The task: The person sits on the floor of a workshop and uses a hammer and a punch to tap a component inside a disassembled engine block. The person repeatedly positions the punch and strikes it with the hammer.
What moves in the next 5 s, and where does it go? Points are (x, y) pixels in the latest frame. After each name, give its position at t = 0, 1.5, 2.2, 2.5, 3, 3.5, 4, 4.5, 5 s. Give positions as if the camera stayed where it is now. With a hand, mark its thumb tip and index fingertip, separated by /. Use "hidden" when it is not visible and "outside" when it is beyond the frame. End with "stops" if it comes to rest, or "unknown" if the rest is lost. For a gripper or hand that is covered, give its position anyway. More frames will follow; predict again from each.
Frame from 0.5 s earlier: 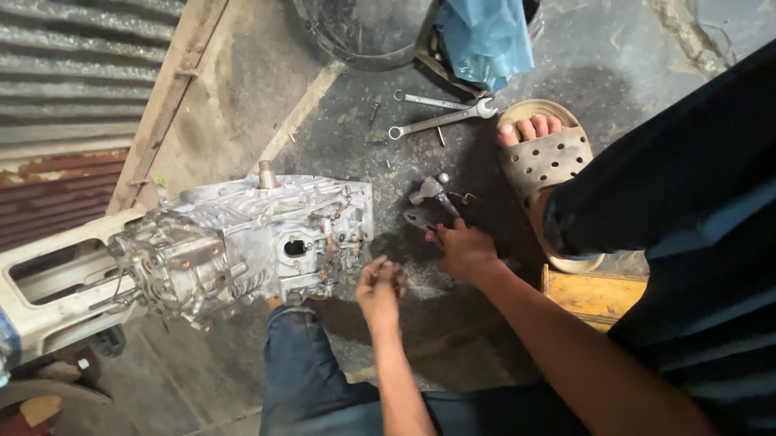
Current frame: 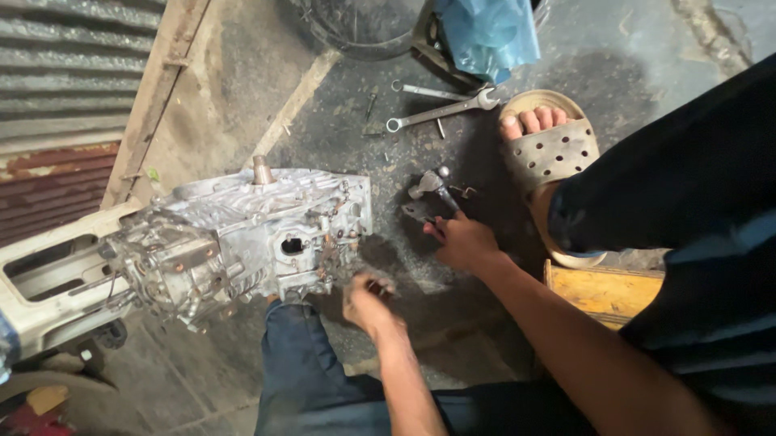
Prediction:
red-handled pliers: (428, 220) (430, 220) (427, 220) (429, 221) (407, 235) (375, 240) (374, 240) (390, 237) (385, 239)
left hand: (356, 277)/(358, 276) (310, 279)/(295, 271) (341, 271)/(301, 241) (334, 276)/(299, 239) (339, 272)/(293, 239) (337, 271)/(293, 241) (337, 270)/(294, 240) (337, 272)/(293, 243) (343, 295)/(328, 287)
right hand: (440, 257)/(438, 225) (445, 249)/(440, 236) (444, 247)/(443, 240) (444, 245)/(443, 238) (440, 265)/(417, 231) (412, 263)/(386, 245) (405, 259)/(381, 243) (426, 257)/(398, 241) (419, 256)/(393, 233)

